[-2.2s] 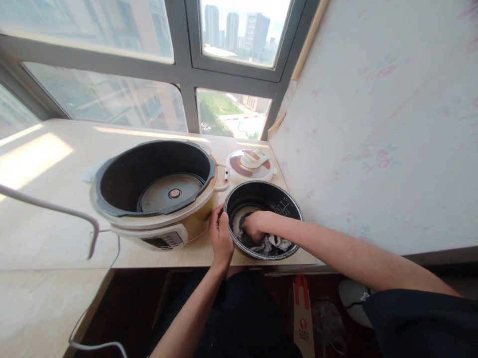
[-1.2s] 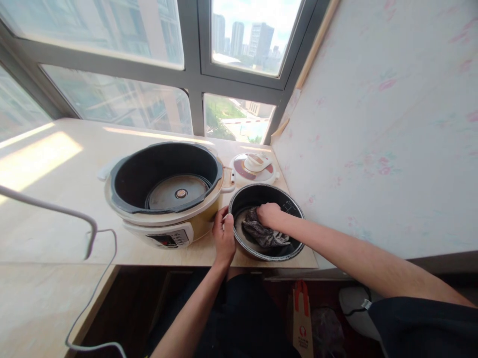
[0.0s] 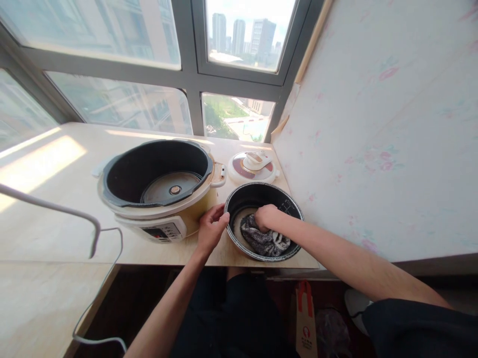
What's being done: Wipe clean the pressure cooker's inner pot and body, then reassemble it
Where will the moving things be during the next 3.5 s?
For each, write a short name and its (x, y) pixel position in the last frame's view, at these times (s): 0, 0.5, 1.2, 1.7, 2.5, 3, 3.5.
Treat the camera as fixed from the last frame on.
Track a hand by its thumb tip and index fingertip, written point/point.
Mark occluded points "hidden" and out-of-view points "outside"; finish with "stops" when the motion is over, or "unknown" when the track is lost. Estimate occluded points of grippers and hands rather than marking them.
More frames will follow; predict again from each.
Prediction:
gray cleaning cloth: (263, 236) (258, 242) (251, 226) (270, 238) (247, 222) (260, 191) (291, 237)
right hand: (264, 233)/(260, 228) (241, 236)/(238, 229) (250, 211)/(248, 208) (271, 227)/(265, 225) (242, 217)/(236, 213) (276, 194)/(268, 186) (300, 231)/(290, 229)

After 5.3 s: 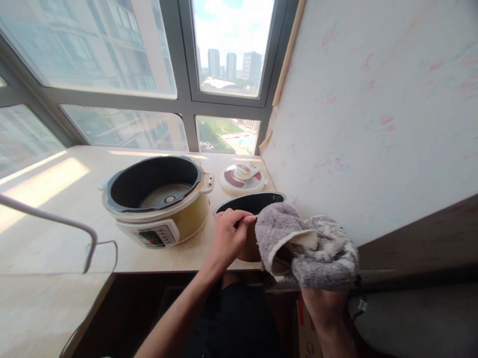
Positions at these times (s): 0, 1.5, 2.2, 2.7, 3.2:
gray cleaning cloth: (305, 249) hidden (295, 223) (296, 208) (299, 218)
left hand: (250, 218)/(254, 224) (234, 226)/(238, 217) (246, 220)/(242, 228) (226, 227)/(221, 235) (242, 220)/(244, 224)

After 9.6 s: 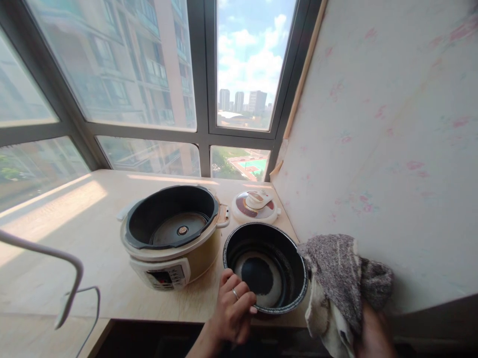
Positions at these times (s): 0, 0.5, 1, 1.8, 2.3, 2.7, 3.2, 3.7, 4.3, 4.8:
black-lined metal inner pot: (265, 270) (261, 261) (259, 260) (264, 258) (264, 258) (263, 259) stops
gray cleaning cloth: hidden (325, 274) (300, 249) (244, 261) (242, 259) (241, 250) (255, 237) (280, 264) (272, 289) (267, 291)
left hand: (250, 306)/(254, 309) (251, 297)/(252, 301) (246, 278)/(254, 270) (245, 289)/(225, 257) (248, 290)/(226, 257) (245, 284)/(228, 254) (247, 284)/(249, 260) (248, 281)/(245, 253) (249, 284)/(244, 253) (247, 284)/(238, 254)

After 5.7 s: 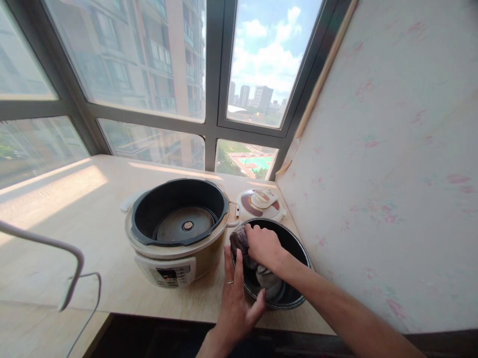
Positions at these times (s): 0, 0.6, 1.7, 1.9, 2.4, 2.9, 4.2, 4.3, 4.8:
black-lined metal inner pot: (271, 264) (271, 263) (270, 263) (271, 264) (271, 263) (271, 264) (289, 258) stops
gray cleaning cloth: (250, 255) (268, 261) (270, 286) (270, 286) (269, 286) (270, 286) (289, 275) (289, 275) (289, 257)
left hand: (254, 286)/(239, 252) (256, 290)/(258, 266) (252, 291)/(256, 269) (251, 291)/(254, 270) (252, 292)/(254, 270) (253, 293)/(254, 268) (277, 283)/(280, 270) (278, 283)/(280, 269) (276, 284)/(269, 250)
right hand: (253, 244)/(249, 233) (269, 259)/(264, 246) (265, 292)/(256, 270) (264, 292)/(256, 270) (265, 293)/(256, 270) (266, 292)/(258, 270) (291, 277)/(283, 266) (292, 276)/(283, 265) (287, 250)/(281, 237)

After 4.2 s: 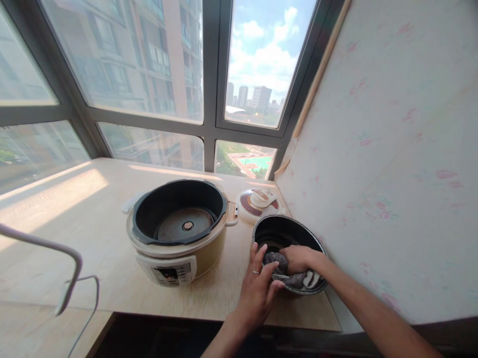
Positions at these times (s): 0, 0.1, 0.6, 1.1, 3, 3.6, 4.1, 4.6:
black-lined metal inner pot: (288, 256) (289, 256) (290, 256) (289, 267) (285, 255) stops
gray cleaning cloth: (288, 272) (288, 273) (288, 254) (286, 236) (204, 213) (184, 217) (193, 196) (207, 211)
left hand: (276, 280)/(278, 267) (276, 280)/(279, 266) (274, 281)/(268, 247) (276, 290)/(256, 246) (207, 219)/(218, 210) (166, 219)/(182, 213) (190, 194)/(193, 192) (213, 212)/(217, 208)
right hand: (290, 275)/(282, 264) (291, 273)/(282, 262) (286, 248)/(280, 235) (283, 227)/(287, 215) (231, 198)/(227, 191) (226, 194)/(219, 193) stops

